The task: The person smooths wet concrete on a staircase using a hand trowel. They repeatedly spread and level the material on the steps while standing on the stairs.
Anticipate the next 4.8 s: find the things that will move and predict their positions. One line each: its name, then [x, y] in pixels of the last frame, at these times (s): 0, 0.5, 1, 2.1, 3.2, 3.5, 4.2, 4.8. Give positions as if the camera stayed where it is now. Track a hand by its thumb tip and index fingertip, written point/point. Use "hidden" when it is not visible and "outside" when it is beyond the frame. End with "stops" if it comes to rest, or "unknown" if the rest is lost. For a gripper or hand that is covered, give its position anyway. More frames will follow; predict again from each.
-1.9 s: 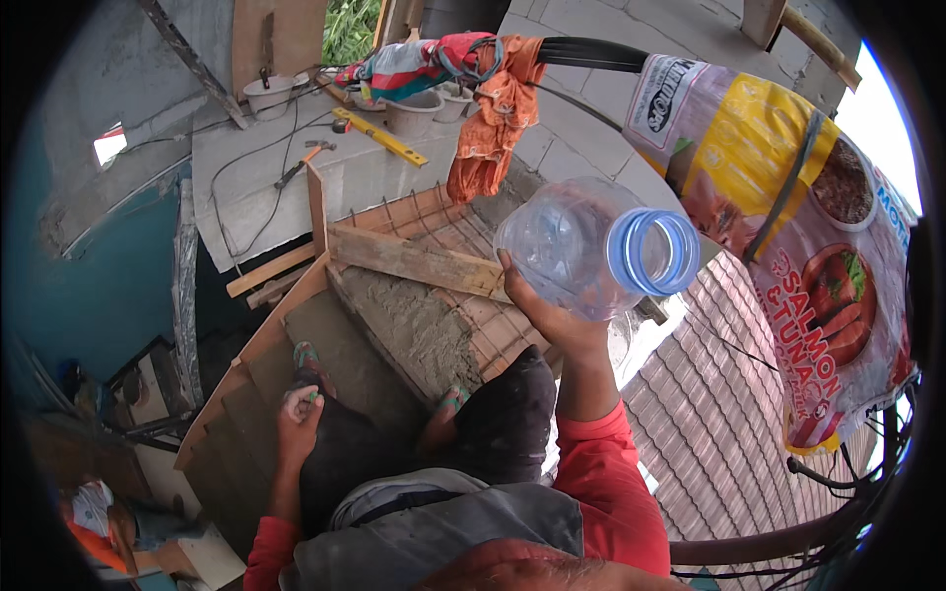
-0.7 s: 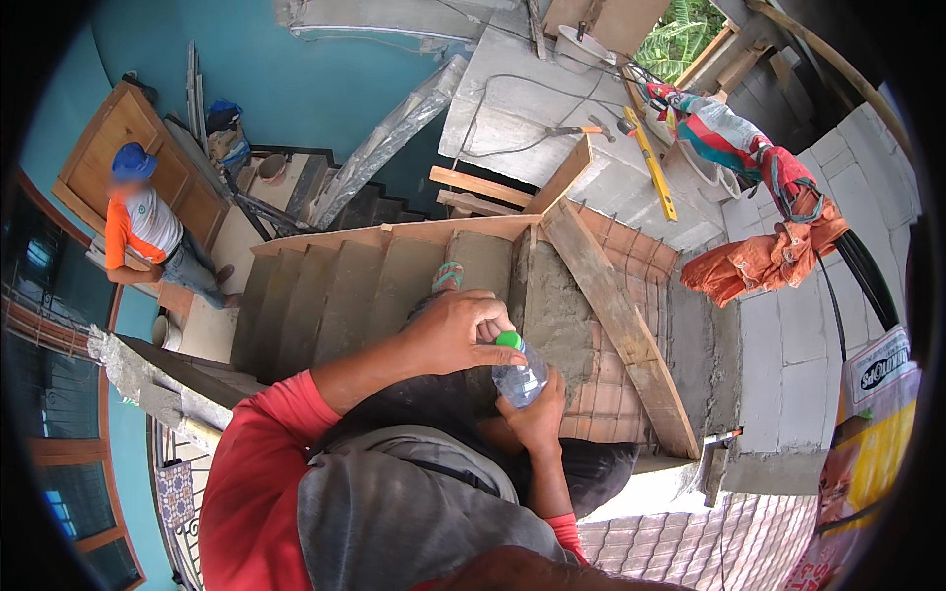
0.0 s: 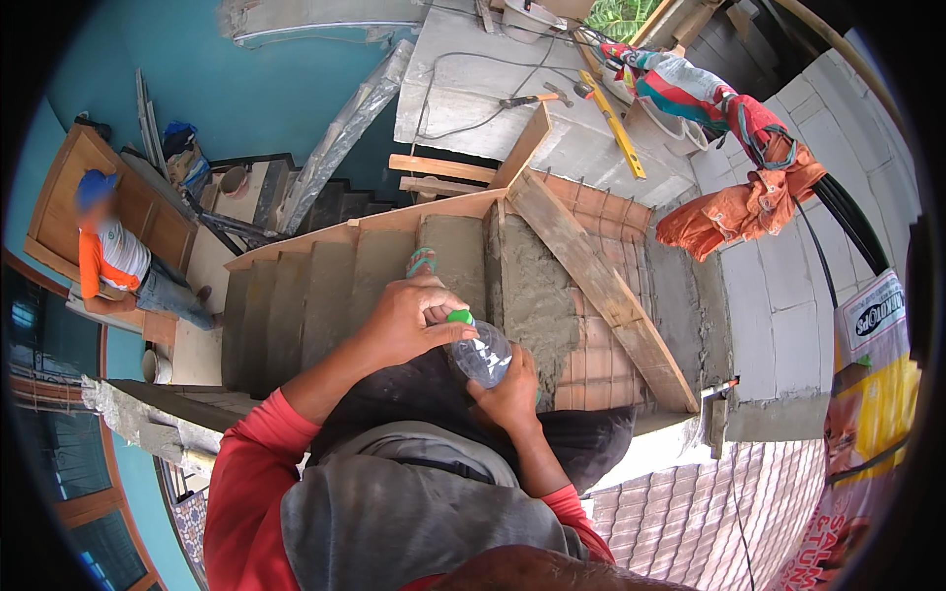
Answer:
clear plastic water bottle: [480, 353] [491, 409] [511, 379] [516, 387] [520, 256] [559, 96] [486, 79] [522, 44]
green bottle cap: [460, 318] [505, 395] [540, 349] [557, 357] [497, 233] [469, 57] hidden hidden
left hand: [469, 337]/[465, 313] [460, 415]/[490, 413] [482, 361]/[503, 319] [503, 378]/[518, 355] [487, 332]/[481, 290] [479, 150]/[456, 116] [465, 59]/[448, 46] [438, 231]/[431, 222]
right hand: [474, 382]/[506, 348] [485, 439]/[463, 394] [481, 418]/[469, 366] [483, 424]/[473, 382] [484, 366]/[525, 322] [497, 370]/[518, 346] [495, 367]/[510, 347] [493, 358]/[508, 336]

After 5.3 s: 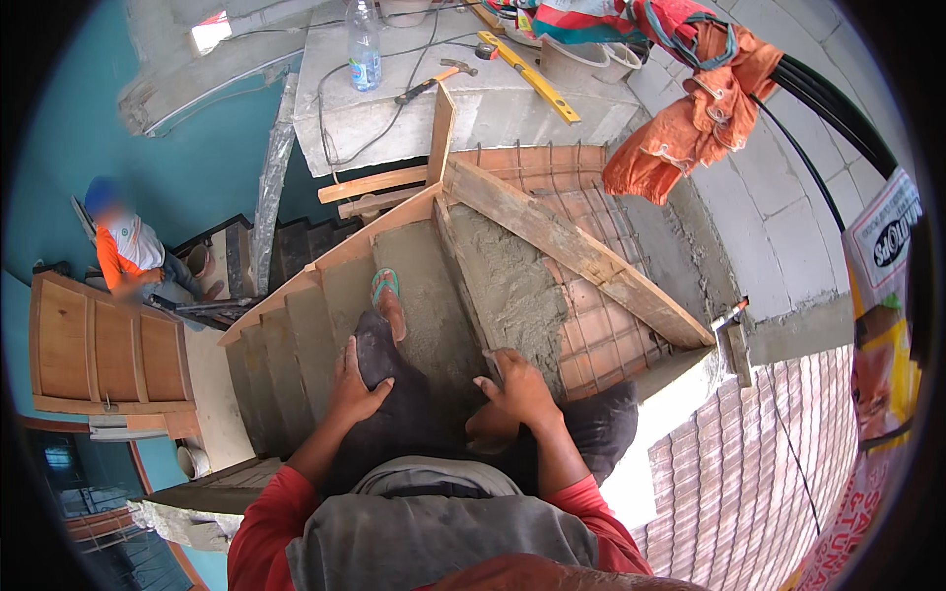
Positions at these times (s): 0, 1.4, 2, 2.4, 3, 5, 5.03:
right hand: [480, 380]/[493, 352] [508, 354]/[520, 346] [504, 368]/[513, 345] [506, 371]/[513, 345] [509, 373]/[517, 347] [516, 384]/[523, 355] [516, 383]/[523, 354]

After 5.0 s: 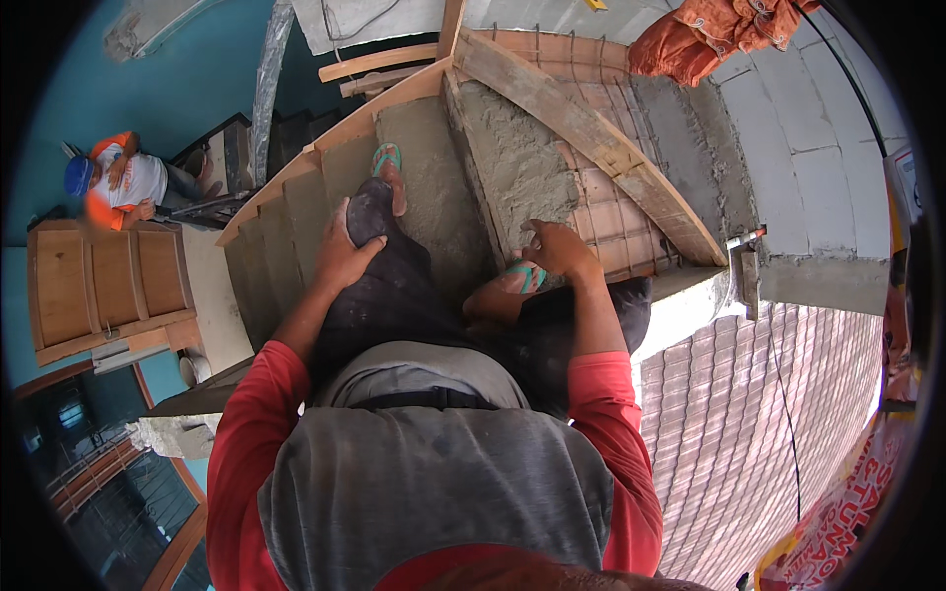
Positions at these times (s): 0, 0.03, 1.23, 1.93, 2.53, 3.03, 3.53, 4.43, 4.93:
left hand: [380, 240]/[343, 197] [380, 240]/[343, 196] [395, 236]/[360, 192] [387, 235]/[351, 194] [348, 269]/[345, 262] [310, 371]/[308, 381] [302, 376]/[292, 378] [297, 383]/[289, 386] [293, 373]/[284, 375]
right hand: [520, 256]/[529, 228] [520, 255]/[529, 226] [519, 256]/[528, 228] [521, 252]/[529, 226] [546, 252]/[548, 231] [524, 254]/[532, 232] [515, 252]/[527, 226] [508, 252]/[519, 228] [504, 251]/[516, 230]

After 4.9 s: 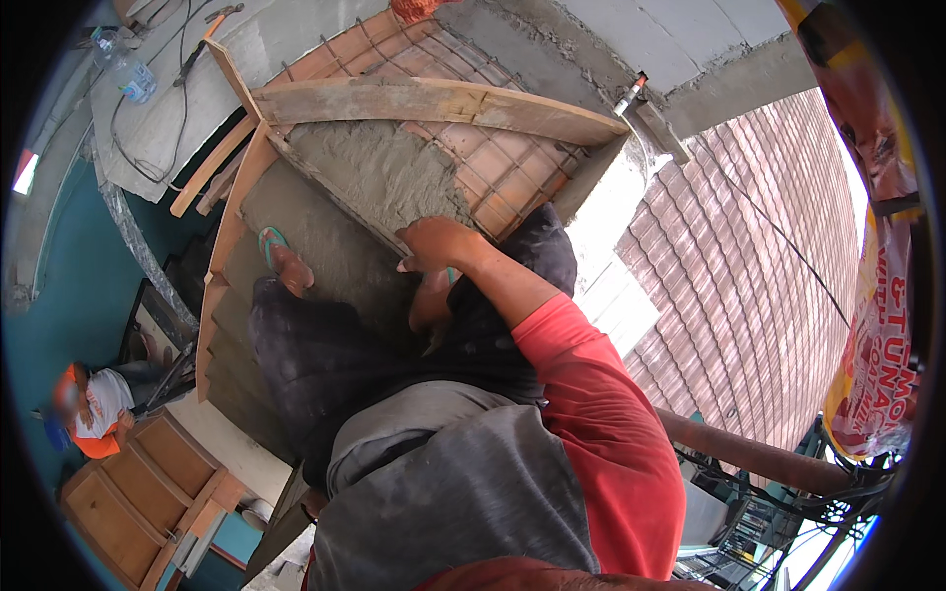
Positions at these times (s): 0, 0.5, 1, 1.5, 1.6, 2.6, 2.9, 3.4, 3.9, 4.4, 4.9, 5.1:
left hand: [323, 475]/[319, 480] [330, 471]/[328, 477] [326, 463]/[334, 471] [322, 463]/[329, 466] [324, 463]/[332, 468] [279, 414]/[300, 405] [330, 365]/[270, 344] [326, 354]/[273, 328] [318, 362]/[260, 349] [326, 355]/[267, 346] [321, 358]/[265, 350] [318, 359]/[264, 351]
right hand: [404, 270]/[404, 243] [412, 263]/[407, 233] [429, 248]/[424, 228] [390, 247]/[382, 226] [392, 245]/[383, 225] [404, 274]/[401, 244] [401, 277]/[399, 249] [401, 280]/[400, 252] [404, 270]/[401, 237] unknown

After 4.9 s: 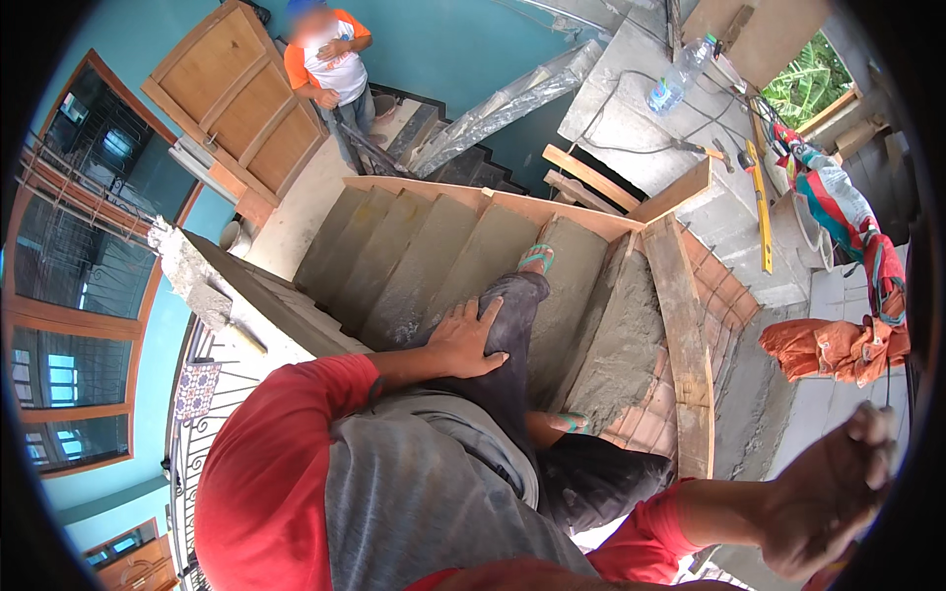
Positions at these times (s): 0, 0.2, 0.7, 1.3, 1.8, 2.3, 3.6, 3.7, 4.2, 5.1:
left hand: [502, 356]/[494, 297] [501, 354]/[493, 296] [505, 348]/[501, 300] [517, 357]/[515, 314] [400, 316]/[384, 308] [332, 349]/[322, 349] [354, 351]/[342, 356] stops
right hand: [826, 535]/[867, 458] [750, 371]/[748, 345] [643, 409]/[650, 400] [633, 414]/[644, 402] [632, 415]/[641, 405] [617, 408]/[630, 399] [626, 411]/[634, 401] [627, 409]/[635, 399] [626, 398]/[633, 389] [683, 432]/[682, 433]

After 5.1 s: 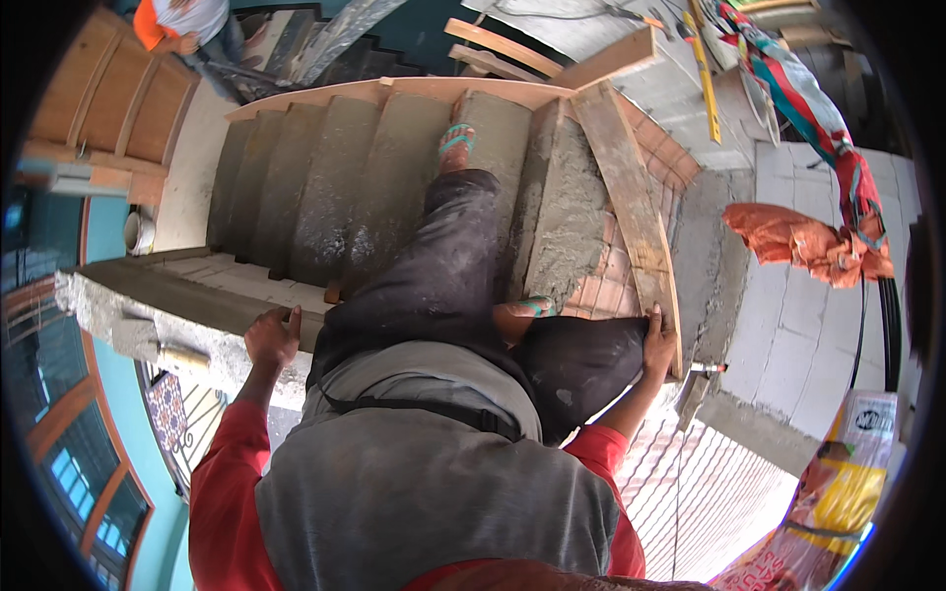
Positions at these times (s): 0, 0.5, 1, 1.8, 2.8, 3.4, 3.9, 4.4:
left hand: [298, 307]/[288, 313] [296, 306]/[287, 315] [282, 304]/[271, 310] [288, 308]/[276, 314] [298, 310]/[289, 318] [272, 308]/[270, 323] [272, 307]/[261, 313] [281, 299]/[270, 304]
right hand: [657, 313]/[654, 311] [576, 398]/[586, 410] [564, 387]/[567, 404] [535, 418]/[536, 422] [529, 438]/[534, 435] [545, 420]/[555, 415] [545, 410]/[555, 396] [606, 382]/[606, 378]

